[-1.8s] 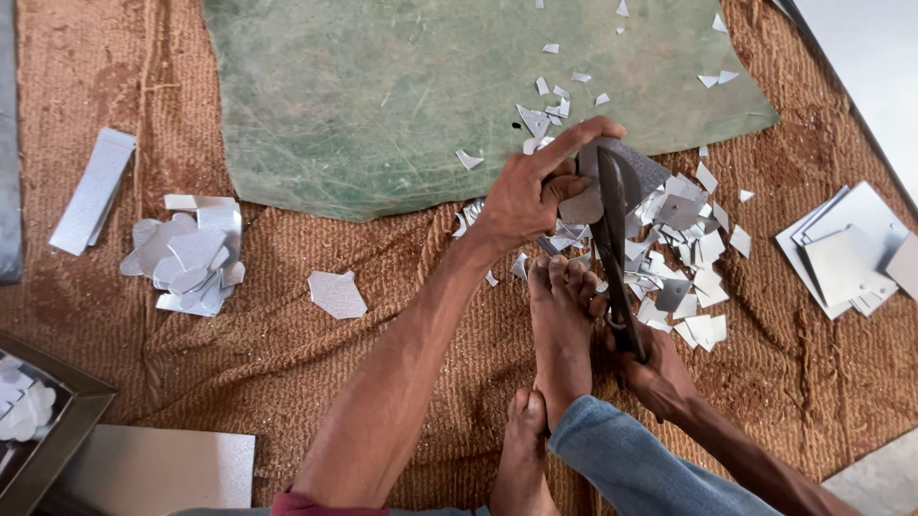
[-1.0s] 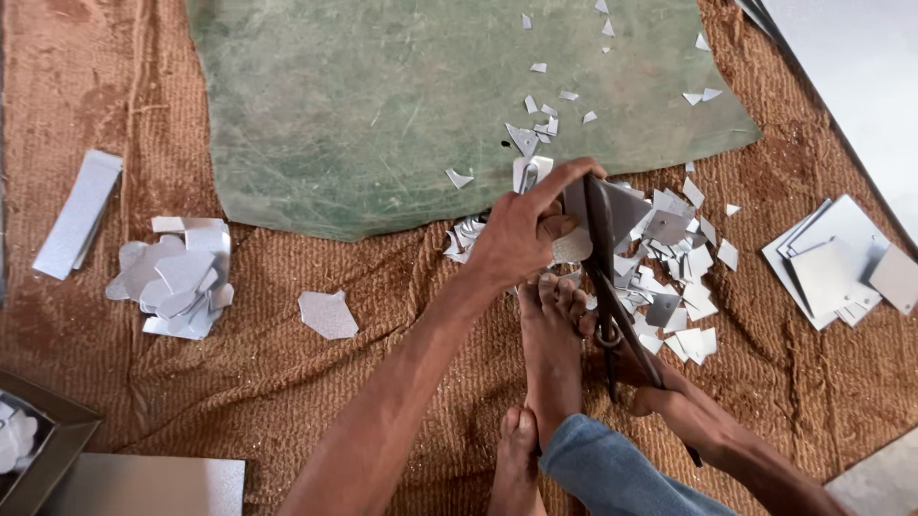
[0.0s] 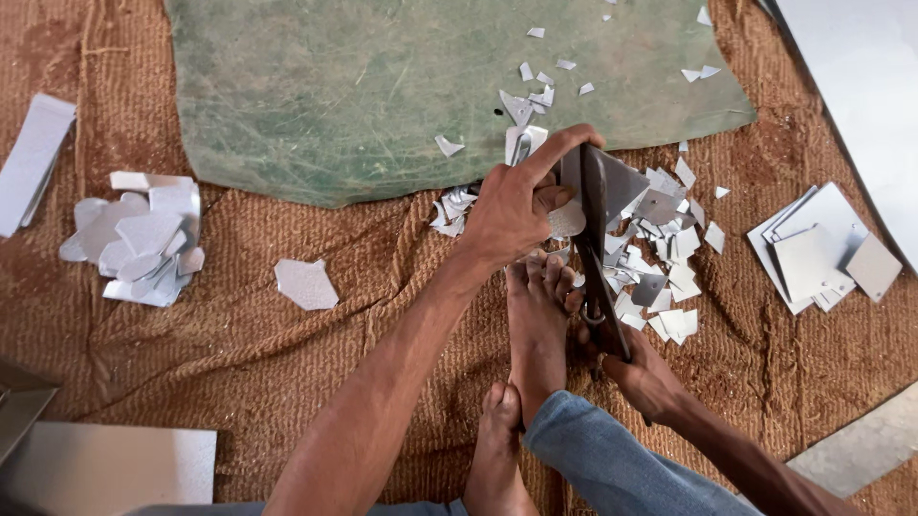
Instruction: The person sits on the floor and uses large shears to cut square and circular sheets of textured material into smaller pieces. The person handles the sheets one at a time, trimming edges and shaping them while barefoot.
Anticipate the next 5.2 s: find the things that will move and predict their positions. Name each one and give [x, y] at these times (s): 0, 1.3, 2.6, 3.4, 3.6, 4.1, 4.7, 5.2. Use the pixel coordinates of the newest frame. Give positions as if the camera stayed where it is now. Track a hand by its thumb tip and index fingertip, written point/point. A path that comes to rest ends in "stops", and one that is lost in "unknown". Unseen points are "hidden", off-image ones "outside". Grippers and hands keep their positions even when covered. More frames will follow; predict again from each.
large dark metal shears: [594, 255] [601, 262] [612, 256] [617, 259] [618, 262] [612, 265] stops
silver sheet piece with rounded tab: [582, 192] [595, 203] [588, 197] [584, 202] [581, 204] [580, 201] [582, 197] [585, 211]
left hand: [546, 204]/[592, 137] [551, 220]/[575, 144] [573, 202]/[566, 204] [591, 222]/[563, 173] [590, 209]/[565, 174] [581, 225]/[546, 197] [583, 213]/[546, 166] [582, 235]/[562, 189]
right hand: [602, 369]/[589, 350] [616, 378]/[608, 363] [623, 357]/[613, 336] [622, 349]/[609, 349] [629, 369]/[613, 349] [628, 375]/[608, 351] [628, 369]/[605, 353] [629, 378]/[614, 311]

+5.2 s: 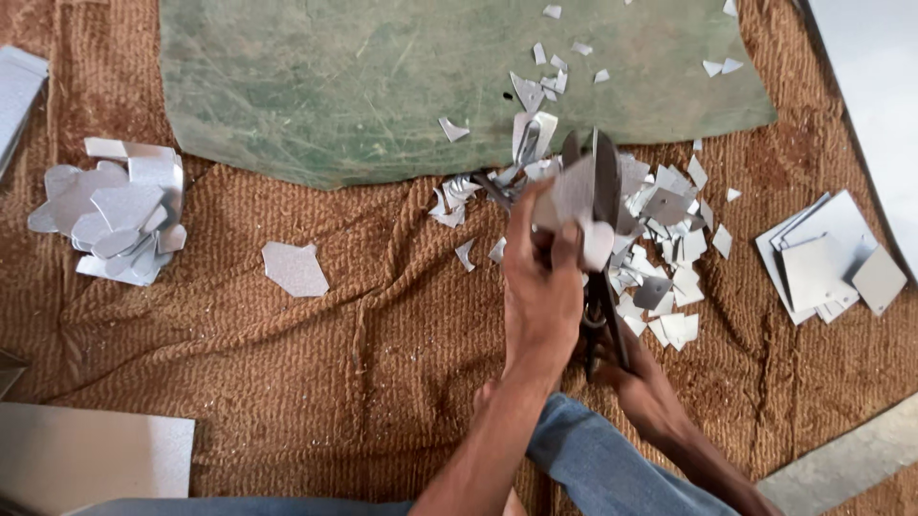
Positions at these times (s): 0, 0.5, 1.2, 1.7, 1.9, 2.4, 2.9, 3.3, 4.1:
silver sheet piece with rounded tab: [577, 205] [578, 218] [577, 243] [542, 206] [550, 214] [558, 215] [561, 216] [563, 214] [545, 214]
left hand: [572, 231]/[554, 181] [576, 244]/[547, 199] [582, 258]/[556, 213] [547, 200]/[546, 176] [555, 213]/[557, 171] [558, 208]/[575, 180] [558, 217]/[577, 186] [558, 215]/[574, 183] [546, 236]/[542, 213]
right hand: [609, 377]/[597, 309] [589, 341]/[587, 313] [571, 330]/[578, 296] [603, 382]/[601, 321] [606, 386]/[595, 321] [612, 396]/[607, 322] [608, 396]/[604, 328] [584, 329]/[585, 317] [600, 370]/[587, 322]

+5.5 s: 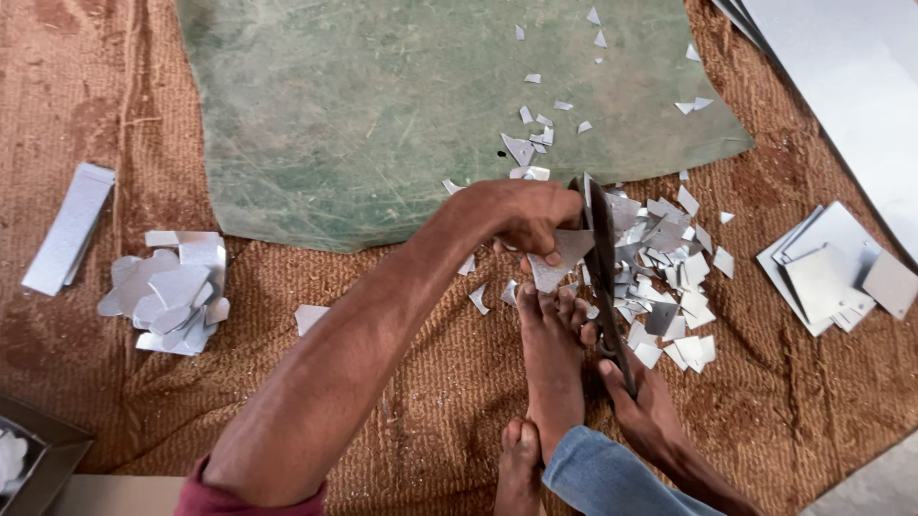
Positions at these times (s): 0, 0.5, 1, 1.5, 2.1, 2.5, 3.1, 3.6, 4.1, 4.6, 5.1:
silver sheet piece with rounded tab: [561, 255] [560, 266] [492, 267] [160, 276] [168, 277] stops
textured silver sheet with hole: [891, 284] [891, 284] [891, 284] [891, 284] [891, 284] [891, 284] [878, 307] [817, 316] [364, 378] [419, 225] [536, 201]
textured silver rectangle with hole: hidden hidden hidden hidden hidden hidden hidden [803, 383] [420, 417] [427, 404] [427, 404]
left hand: [559, 266]/[562, 238] [556, 279]/[569, 245] [500, 277]/[501, 232] [140, 274]/[128, 248] [199, 251]/[214, 252] [517, 302]/[516, 287] [530, 297]/[529, 285] [506, 272]/[537, 270] [348, 353]/[339, 351] [427, 256]/[404, 206] [529, 185]/[519, 198]
right hand: [603, 363]/[604, 349] [607, 370]/[599, 347] [594, 342]/[609, 320] [527, 287]/[536, 282] [840, 292]/[877, 271] [792, 280]/[904, 217] [813, 317]/[859, 286] [810, 330]/[795, 297] [412, 415]/[400, 354] [593, 377]/[609, 344] [618, 382]/[614, 356]

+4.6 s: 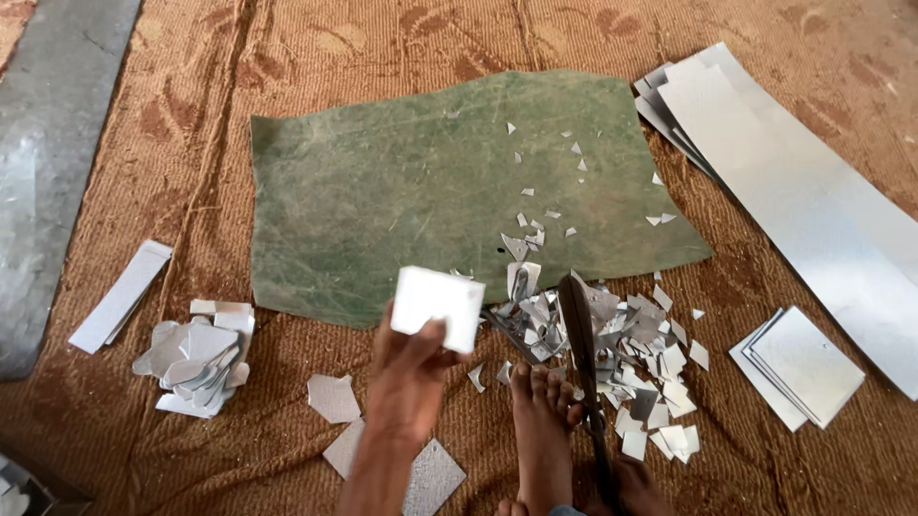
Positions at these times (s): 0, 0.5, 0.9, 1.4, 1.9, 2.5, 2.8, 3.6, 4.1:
textured silver sheet with hole: [438, 308] [528, 291] [539, 311] [479, 271] [527, 308] [539, 313] [538, 316] [536, 331] [534, 333]
left hand: [441, 335]/[422, 293] [527, 280]/[519, 291] [561, 335]/[544, 283] [472, 253]/[467, 252] [554, 329]/[505, 292] [554, 329]/[518, 294] [556, 327]/[521, 291] [559, 342]/[525, 309] [560, 336]/[520, 311]
right hand: [592, 468]/[607, 435] [618, 476]/[614, 449] [643, 515]/[604, 443] [635, 514]/[608, 446] outside/[612, 447] [615, 511]/[608, 448] [610, 493]/[601, 453] [597, 463]/[601, 434] [594, 457]/[600, 441]

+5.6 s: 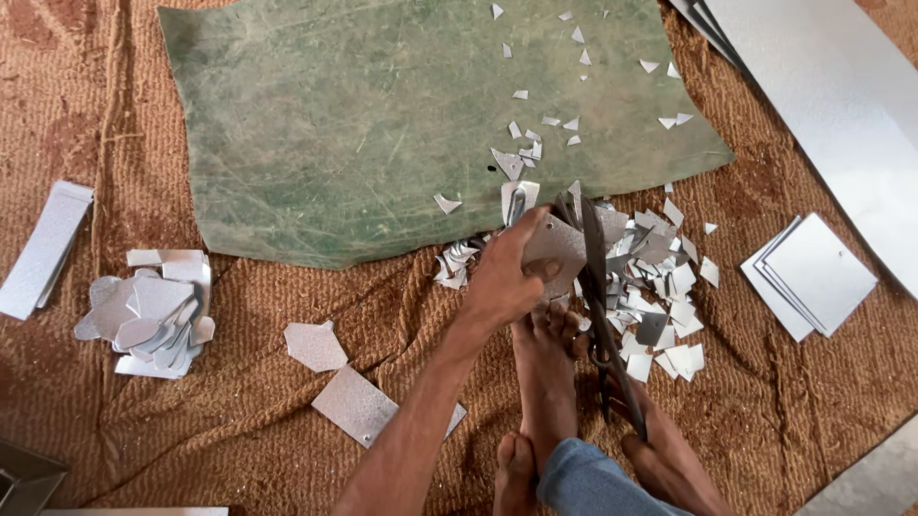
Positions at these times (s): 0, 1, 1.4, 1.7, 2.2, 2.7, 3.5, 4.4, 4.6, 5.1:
textured silver sheet with hole: [554, 254] [556, 273] [558, 284] [556, 284] [508, 207] [556, 236] [563, 234] [565, 252] [563, 263] [566, 265]
left hand: [543, 272]/[546, 206] [566, 281]/[556, 216] [572, 289]/[561, 226] [559, 281]/[540, 230] [533, 229]/[505, 172] [566, 239]/[553, 224] [559, 251]/[567, 225] [547, 250]/[550, 251] [530, 267]/[546, 259] [542, 266]/[549, 263]
right hand: [628, 450]/[612, 373] [608, 421]/[604, 349] [601, 409]/[595, 357] [594, 367]/[590, 353] [619, 412]/[612, 368] [615, 427]/[603, 368] [609, 402]/[590, 383] [608, 392]/[597, 387] [630, 432]/[612, 365] [610, 393]/[590, 384]

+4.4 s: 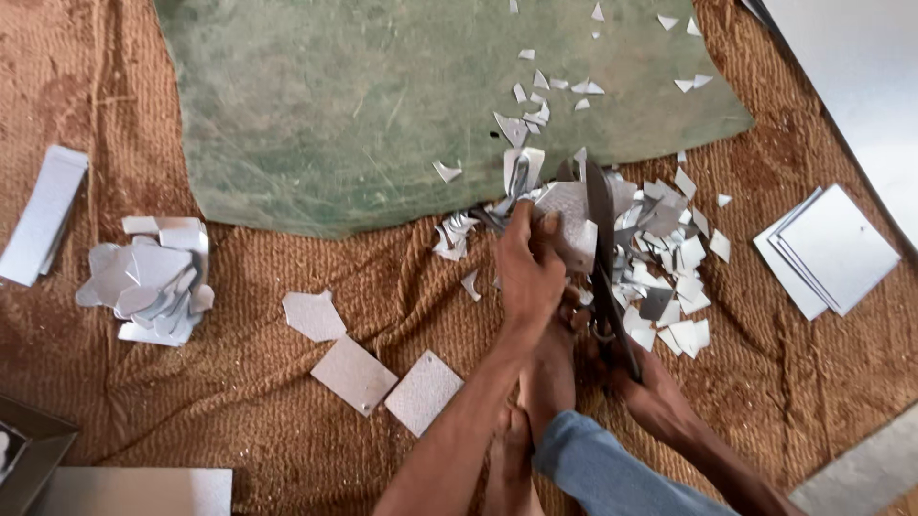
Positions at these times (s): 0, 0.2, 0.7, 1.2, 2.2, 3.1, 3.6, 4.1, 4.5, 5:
textured silver sheet with hole: [568, 222] [566, 233] [569, 236] [574, 258] [555, 196] [561, 201] [565, 220] [570, 235] [572, 236] [582, 239]
left hand: [550, 220]/[553, 221] [532, 238]/[548, 230] [544, 236]/[551, 234] [552, 258]/[559, 251] [563, 208]/[554, 170] [549, 212]/[562, 171] [559, 227]/[570, 190] [569, 242]/[573, 207] [561, 207]/[549, 192] [550, 216]/[565, 217]
right hand: [609, 366]/[598, 361] [630, 405]/[614, 340] [611, 367]/[591, 358] [608, 361]/[599, 350] [628, 401]/[612, 337] [620, 388]/[601, 342] [616, 389]/[600, 330] [611, 391]/[598, 331] [614, 376]/[595, 335] [616, 376]/[599, 351]

